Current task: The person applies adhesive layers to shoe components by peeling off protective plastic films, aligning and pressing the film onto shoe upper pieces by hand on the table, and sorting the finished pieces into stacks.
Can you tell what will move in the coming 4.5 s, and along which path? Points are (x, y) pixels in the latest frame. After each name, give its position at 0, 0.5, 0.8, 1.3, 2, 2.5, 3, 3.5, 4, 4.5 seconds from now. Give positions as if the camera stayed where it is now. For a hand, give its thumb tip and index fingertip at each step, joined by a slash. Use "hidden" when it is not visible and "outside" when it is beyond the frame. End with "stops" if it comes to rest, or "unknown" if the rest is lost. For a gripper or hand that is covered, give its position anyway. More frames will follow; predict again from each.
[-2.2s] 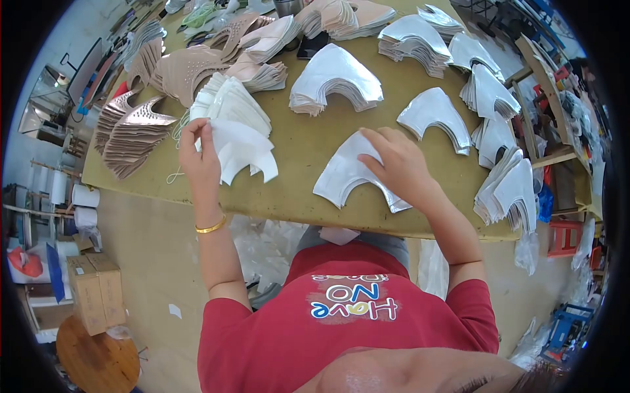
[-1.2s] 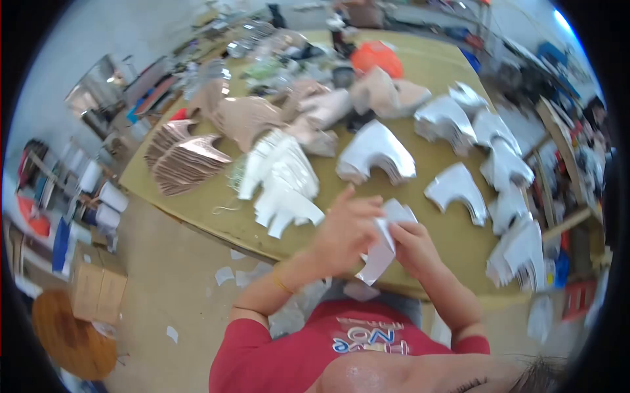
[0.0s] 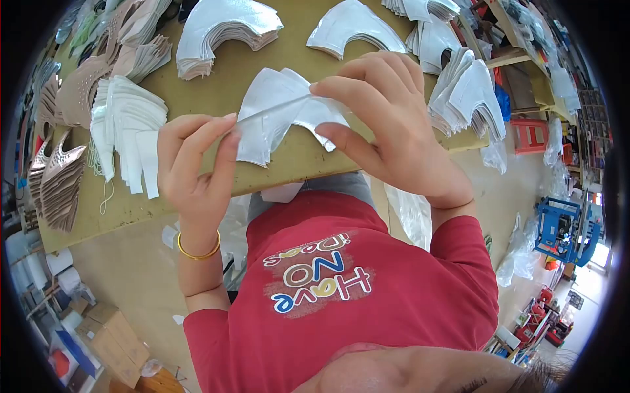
left hand: (233, 131)/(229, 116) (235, 130)/(230, 104) (227, 129)/(217, 106) (224, 123)/(226, 108) (250, 121)/(247, 102) stops
right hand: (330, 119)/(324, 91) (325, 103)/(315, 94) (321, 114)/(316, 104) (324, 118)/(335, 98) (310, 103)/(294, 75) (303, 99)/(290, 68) stops

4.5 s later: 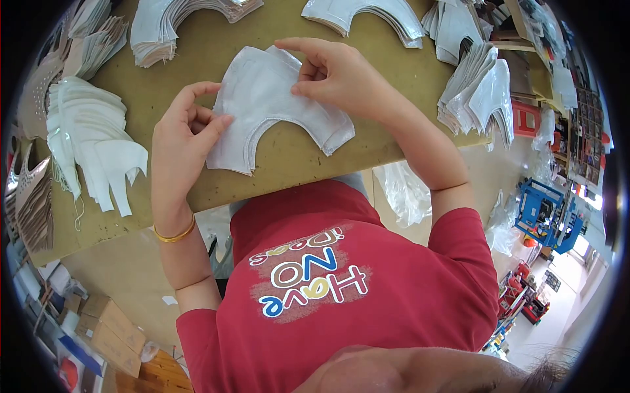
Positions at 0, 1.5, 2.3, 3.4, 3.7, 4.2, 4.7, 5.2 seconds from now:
white arch-shaped shoe upper piece: (266, 93) (266, 93) (266, 93) (276, 38) outside outside stops
white arch-shaped shoe upper piece: (280, 52) (280, 52) (280, 52) (280, 52) (280, 80) (254, 83) (238, 84) (238, 90)
translucent adhesive film: (263, 96) (264, 96) (265, 94) (276, 39) outside hidden hidden hidden
left hand: (227, 119)/(219, 93) (230, 117)/(221, 91) (227, 126)/(238, 97) (266, 108)/(246, 74) (238, 126)/(208, 87) (257, 41)/(238, 3) (298, 26)/outside (300, 7)/outside
right hand: (299, 88)/(279, 46) (303, 91)/(280, 53) (309, 112)/(292, 78) (318, 73)/outside (381, 6)/outside (288, 113)/(287, 83) (279, 89)/(283, 81) (282, 101)/(293, 79)

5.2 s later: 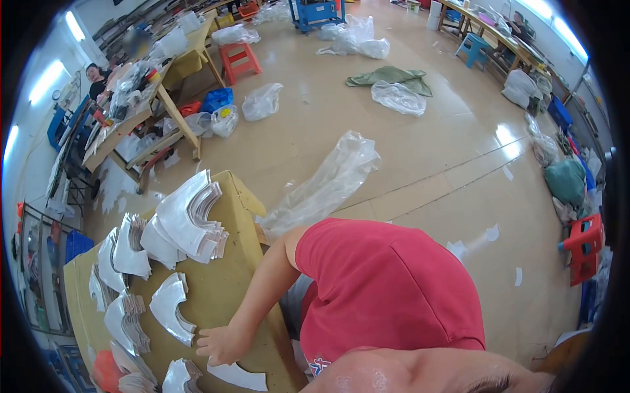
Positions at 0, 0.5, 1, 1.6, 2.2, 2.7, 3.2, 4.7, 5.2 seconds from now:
white arch-shaped shoe upper piece: (234, 374) (226, 391) (221, 386) (214, 379) stops
translucent adhesive film: hidden outside outside outside outside outside outside (227, 378) (231, 368)
white backing sheet: hidden hidden outside outside outside outside (303, 391) hidden hidden
left hand: (183, 364)/(165, 363) outside outside outside outside outside outside (245, 392)/(233, 391) (244, 384)/(230, 383)
right hand: (232, 362)/(219, 358) outside outside outside outside outside (314, 390)/(306, 391) (222, 358)/(210, 368) (225, 353)/(200, 357)

